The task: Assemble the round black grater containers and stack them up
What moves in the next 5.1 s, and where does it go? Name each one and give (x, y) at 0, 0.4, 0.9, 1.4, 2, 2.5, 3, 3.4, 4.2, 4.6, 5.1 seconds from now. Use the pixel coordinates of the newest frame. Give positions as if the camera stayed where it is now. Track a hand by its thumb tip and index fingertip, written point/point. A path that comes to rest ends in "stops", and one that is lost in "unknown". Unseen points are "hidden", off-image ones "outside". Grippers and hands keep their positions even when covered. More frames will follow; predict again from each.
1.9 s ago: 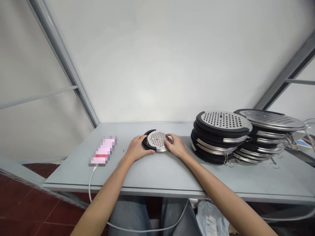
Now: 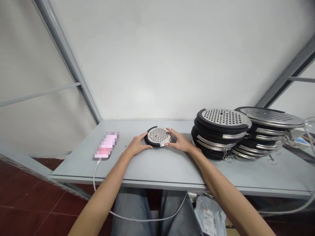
round black container base: (157, 138) (158, 137) (158, 138) (157, 138) (156, 138) (156, 137) (156, 137) (154, 135) (159, 131) (158, 136) (156, 141)
left hand: (152, 147)/(149, 132) (152, 145)/(150, 133) (152, 145)/(150, 133) (152, 147)/(150, 135) (151, 146)/(150, 135) (152, 146)/(151, 134) (151, 144)/(150, 134) (151, 140)/(149, 133) (151, 142)/(146, 126) (157, 152)/(158, 133) (158, 154)/(160, 139)
right hand: (166, 145)/(167, 128) (166, 145)/(167, 129) (166, 143)/(167, 129) (166, 142)/(166, 130) (166, 142)/(165, 131) (166, 141)/(165, 130) (166, 141)/(165, 130) (164, 140)/(164, 129) (172, 129)/(170, 127) (168, 131)/(166, 134) (166, 137)/(165, 137)

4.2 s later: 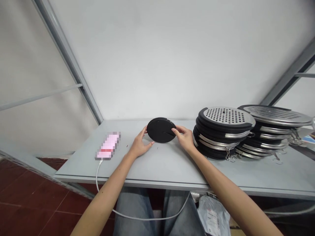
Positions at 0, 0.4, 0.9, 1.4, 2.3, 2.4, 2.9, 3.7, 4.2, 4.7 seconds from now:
round black container base: (161, 130) (160, 136) (157, 140) (154, 137) (151, 134) (151, 134) (154, 138) (164, 141) (166, 144) (169, 148)
left hand: (153, 142)/(148, 125) (159, 152)/(159, 133) (160, 154)/(162, 139) (162, 146)/(158, 135) (148, 127)/(149, 128) (149, 129)/(149, 129) (157, 136)/(153, 136) (160, 133)/(160, 135) (160, 131)/(162, 137) (163, 136)/(165, 135)
right hand: (173, 128)/(172, 127) (170, 131)/(168, 134) (168, 137)/(167, 136) (176, 132)/(175, 130) (169, 138)/(169, 135) (169, 138)/(169, 138) (170, 135)/(168, 134) (170, 130)/(170, 129) (170, 131)/(170, 130) (168, 132)/(168, 128)

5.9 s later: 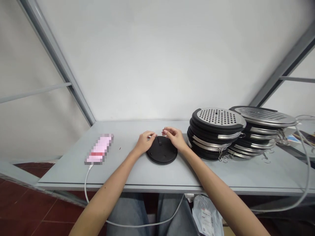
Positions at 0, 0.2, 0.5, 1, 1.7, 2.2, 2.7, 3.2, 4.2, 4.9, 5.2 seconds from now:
small metal wire hook: (163, 131) (161, 132) (157, 135) (156, 136) (157, 135) (158, 135) (158, 135) (159, 135) (161, 135) stops
left hand: (156, 134)/(158, 136) (153, 135)/(155, 133) (156, 141)/(156, 131) (154, 137)/(155, 133) (156, 136)/(158, 135) (156, 136)/(158, 136) (155, 136)/(158, 136) (156, 137)/(159, 138) (154, 139)/(162, 138) (157, 140)/(164, 136) (159, 138)/(163, 135)
right hand: (164, 131)/(162, 130) (164, 134)/(160, 131) (162, 136)/(158, 134) (162, 136)/(158, 136) (163, 136)/(157, 136) (163, 135)/(159, 137) (163, 136)/(158, 137) (163, 136)/(158, 137) (164, 136)/(161, 138) (168, 136)/(163, 137) (167, 135)/(163, 135)

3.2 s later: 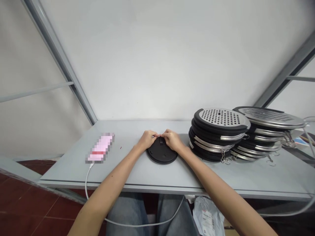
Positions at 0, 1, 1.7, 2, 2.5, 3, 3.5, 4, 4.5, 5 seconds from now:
round black container base: (162, 149) (163, 150) (164, 150) (164, 150) (165, 150) (164, 150) (163, 150) (157, 135) (156, 132) (159, 134)
small metal wire hook: (160, 135) (162, 135) (164, 134) (163, 134) (164, 135) (166, 135) (160, 129) (153, 123) (152, 129) hidden
left hand: (157, 136)/(160, 138) (155, 139)/(163, 138) (158, 139)/(165, 136) (160, 138)/(164, 135) (160, 139)/(163, 135) (161, 151)/(159, 139) (160, 149)/(158, 133) (156, 135)/(147, 117) (152, 133)/(146, 117) (158, 146)/(157, 134)
right hand: (164, 135)/(159, 137) (165, 136)/(162, 138) (169, 136)/(164, 137) (168, 135)/(164, 135) (168, 135)/(164, 134) (168, 133)/(166, 138) (167, 130)/(165, 130) (169, 129)/(168, 124) (166, 133)/(168, 127) (172, 138)/(166, 130)

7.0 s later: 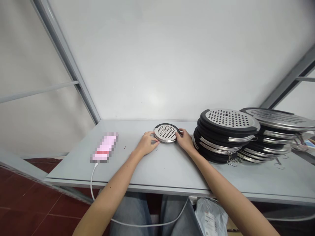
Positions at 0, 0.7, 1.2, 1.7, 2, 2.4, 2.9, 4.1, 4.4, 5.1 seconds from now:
round black container base: (166, 132) (167, 132) (167, 132) (165, 133) (162, 137) stops
perforated round metal lid: (166, 133) (167, 134) (166, 133) (165, 134) (161, 139) stops
small metal wire hook: hidden hidden (158, 139) (161, 146) (160, 153) stops
left hand: (158, 142)/(160, 142) (159, 144)/(160, 143) (160, 145)/(160, 146) (159, 139)/(161, 141) (157, 138)/(152, 130) (163, 151)/(156, 132) (162, 154)/(156, 133) (163, 153)/(157, 131) (163, 150)/(157, 132) (164, 151)/(157, 134)
right hand: (176, 133)/(178, 129) (175, 133)/(176, 129) (175, 133)/(176, 128) (174, 134)/(174, 128) (170, 136)/(169, 131) (167, 139)/(166, 132) (167, 139)/(168, 130) stops

